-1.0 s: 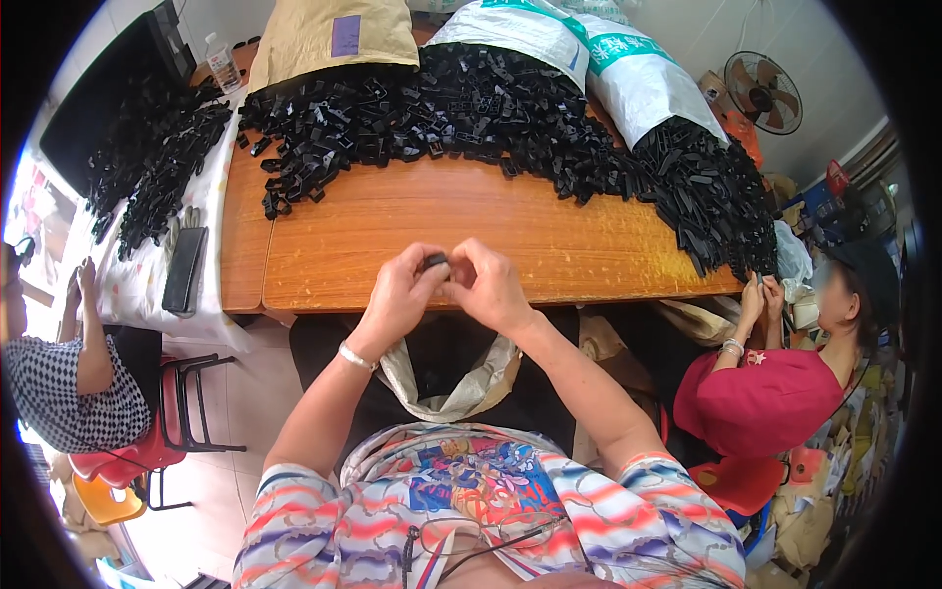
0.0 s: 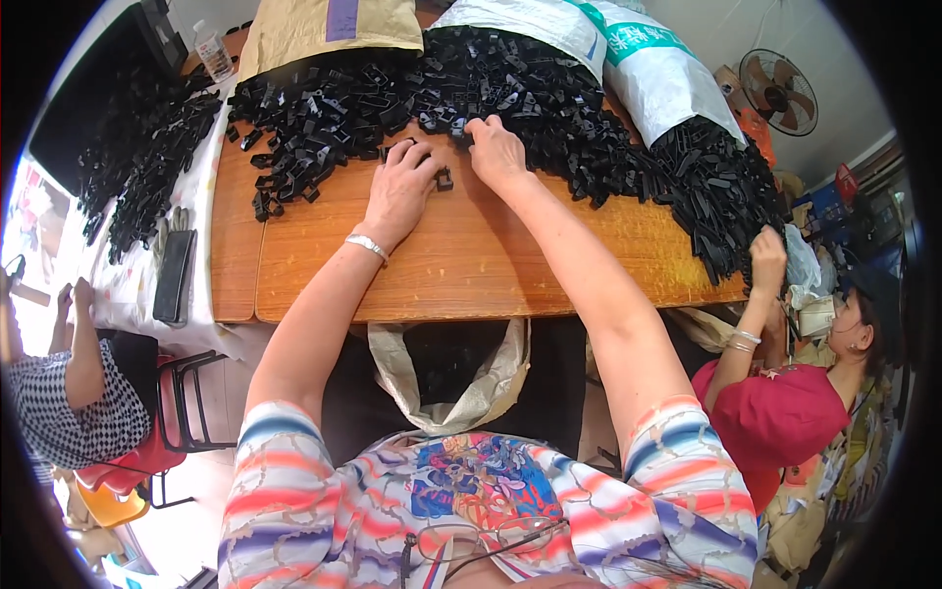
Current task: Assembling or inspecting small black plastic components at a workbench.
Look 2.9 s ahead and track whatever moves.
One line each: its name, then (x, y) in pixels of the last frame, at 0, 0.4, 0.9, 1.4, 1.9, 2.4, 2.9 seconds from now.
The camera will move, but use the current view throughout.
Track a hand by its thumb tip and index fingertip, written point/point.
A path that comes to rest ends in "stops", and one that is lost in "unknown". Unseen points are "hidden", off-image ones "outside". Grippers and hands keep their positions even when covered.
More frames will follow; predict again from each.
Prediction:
black plastic housing: (443, 180) (429, 212) (425, 218) (421, 220) (424, 247) (442, 255) (442, 293)
small black plastic insert: hidden (472, 194) (482, 221) (478, 228) (467, 235) (462, 261) (455, 296)
bunch of black plastic housings: (400, 150) (375, 177) (383, 183) stops
bunch of black plastic inserts: (467, 133) (454, 173) (467, 176) stops
left hand: (430, 181)/(439, 162) (419, 208)/(432, 194) (411, 218)/(439, 198) (414, 231)/(416, 211) (422, 252)/(424, 236) (445, 267)/(444, 243) (455, 300)/(448, 282)
right hand: (475, 141)/(468, 129) (471, 202)/(470, 182) (484, 232)/(487, 213) (475, 240)/(485, 216) (469, 253)/(470, 234) (460, 275)/(462, 250) (450, 310)/(465, 290)

